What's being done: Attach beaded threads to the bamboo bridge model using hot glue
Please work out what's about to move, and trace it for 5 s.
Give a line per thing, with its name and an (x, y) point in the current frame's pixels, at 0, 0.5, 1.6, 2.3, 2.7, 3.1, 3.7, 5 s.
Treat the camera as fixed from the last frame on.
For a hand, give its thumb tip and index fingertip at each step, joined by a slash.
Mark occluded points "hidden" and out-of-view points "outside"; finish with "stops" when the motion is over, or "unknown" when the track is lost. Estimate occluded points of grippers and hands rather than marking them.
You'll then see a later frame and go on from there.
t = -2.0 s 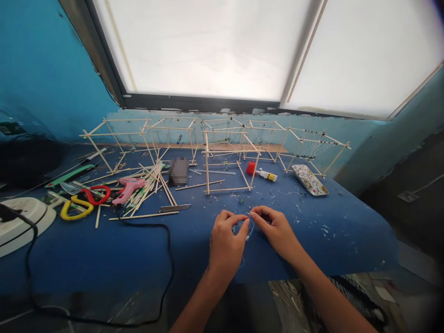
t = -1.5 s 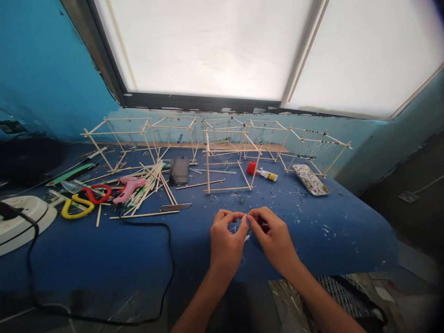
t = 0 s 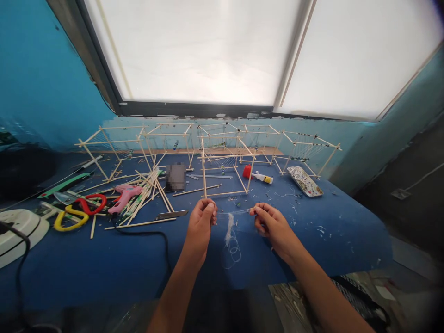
tangled white thread: (230, 228) (227, 217) (228, 220) (202, 226) (201, 225) (203, 224) (221, 220) (232, 232)
left hand: (215, 203)/(214, 205) (194, 196)/(193, 199) (230, 209)/(232, 211) (198, 193)/(193, 197) (207, 208)/(208, 210) (209, 210)/(211, 213) (220, 218)/(221, 219) (233, 229)/(234, 231)
right hand: (254, 206)/(254, 214) (255, 210)/(258, 216) (248, 203)/(245, 209) (256, 205)/(256, 213) (278, 181)/(274, 187) (281, 183)/(276, 190) (260, 216)/(258, 213) (240, 224)/(238, 230)

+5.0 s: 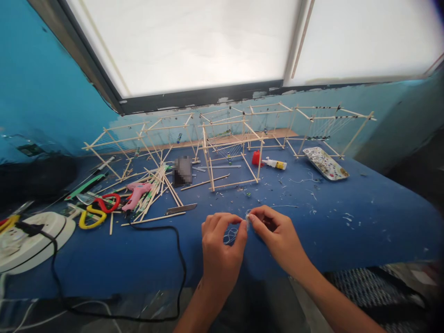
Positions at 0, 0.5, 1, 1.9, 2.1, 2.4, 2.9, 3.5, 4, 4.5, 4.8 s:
left hand: (242, 222)/(243, 225) (242, 222)/(244, 224) (241, 224)/(244, 226) (241, 224)/(243, 227) (242, 224)/(245, 227) (239, 221)/(242, 225) (237, 219)/(241, 222) (235, 216)/(239, 219) stops
right hand: (249, 216)/(248, 222) (248, 220)/(246, 227) (249, 225)/(247, 228) (250, 226)/(246, 224) (250, 226)/(246, 227) (255, 224)/(251, 226) (252, 227)/(247, 221) (257, 220)/(255, 225) (255, 224)/(251, 221) (252, 224)/(245, 224) (263, 216)/(261, 222)

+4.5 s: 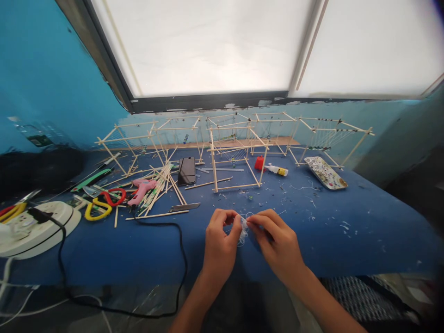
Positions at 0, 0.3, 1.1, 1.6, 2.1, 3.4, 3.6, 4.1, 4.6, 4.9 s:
tangled white thread: (243, 228) (243, 226) (239, 228) (240, 228) (233, 225) (178, 226) (163, 226) (170, 230) (182, 224) (190, 229)
left hand: (238, 216)/(241, 221) (235, 216)/(238, 219) (231, 215)/(234, 218) (230, 217)/(233, 219) (220, 211)/(222, 214) (213, 171)/(215, 153) (270, 182)/(267, 177) (233, 158)/(233, 164) (252, 154)/(248, 157) (274, 150)/(265, 153)
right hand: (254, 224)/(248, 224) (265, 217)/(262, 223) (268, 225)/(265, 232) (277, 226)/(279, 238) (339, 213)/(347, 227) (284, 148)/(278, 159) (268, 139)/(264, 153) (298, 152)/(285, 164) (305, 154)/(289, 155) (275, 162)/(269, 163)

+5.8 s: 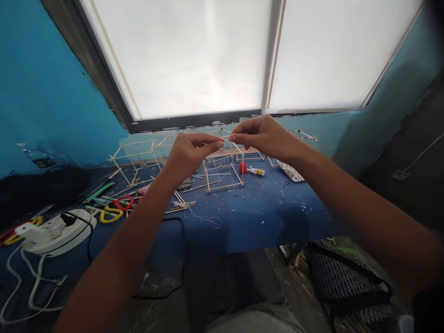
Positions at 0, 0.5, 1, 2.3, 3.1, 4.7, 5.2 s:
left hand: (226, 145)/(226, 142) (207, 141)/(209, 137) (229, 146)/(229, 144) (231, 160)/(230, 159) (228, 162)/(229, 158) unknown
right hand: (226, 142)/(228, 146) (213, 139)/(217, 144) (226, 150)/(229, 153) (231, 162)/(229, 159) (231, 154)/(233, 160) (251, 178)/(250, 177) (218, 225)/(212, 222)

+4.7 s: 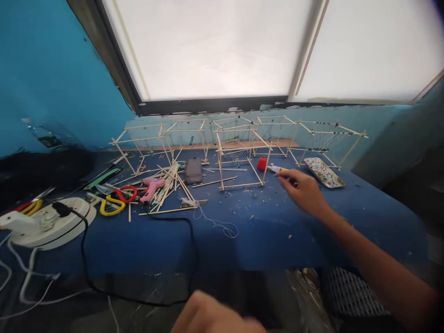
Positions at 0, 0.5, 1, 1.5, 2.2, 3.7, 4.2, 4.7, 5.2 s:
tangled white thread: (191, 203) (191, 203) (199, 212) (195, 206) (221, 182) (230, 210) (230, 210) (237, 209) (230, 199)
right hand: (279, 179)/(276, 177) (234, 233)/(227, 227) (241, 226)/(238, 234) (252, 186)/(252, 190) (262, 167)/(260, 175) (269, 206)/(271, 207) (251, 205)/(247, 206) (243, 203)/(237, 208) (246, 192)/(247, 197)

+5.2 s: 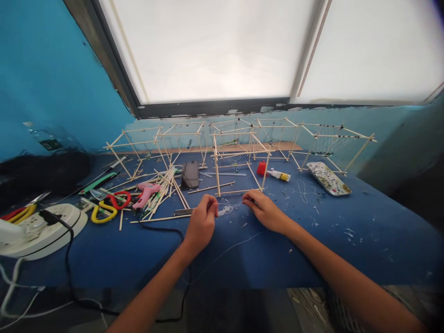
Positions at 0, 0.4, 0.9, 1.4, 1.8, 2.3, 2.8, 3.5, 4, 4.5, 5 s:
tangled white thread: (225, 210) (208, 201) (208, 218) (217, 223) (219, 212) (220, 198) (210, 193) (186, 200) (188, 203) (195, 201) (224, 223)
left hand: (218, 203)/(217, 209) (199, 184)/(192, 197) (210, 176)/(206, 184) (228, 191)/(226, 194) (225, 197)/(224, 204) (194, 180)/(195, 186) (182, 183)/(184, 184) (190, 201)/(190, 204) (181, 198)/(187, 205) (167, 197)/(166, 207) (215, 197)/(214, 185)
right hand: (243, 201)/(244, 206) (258, 179)/(259, 190) (243, 194)/(242, 191) (240, 200)/(239, 203) (277, 180)/(276, 188) (295, 195)/(290, 199) (301, 185)/(295, 188) (311, 168)/(301, 190) (318, 172)/(290, 199) (327, 167)/(310, 195) (281, 171)/(281, 194)

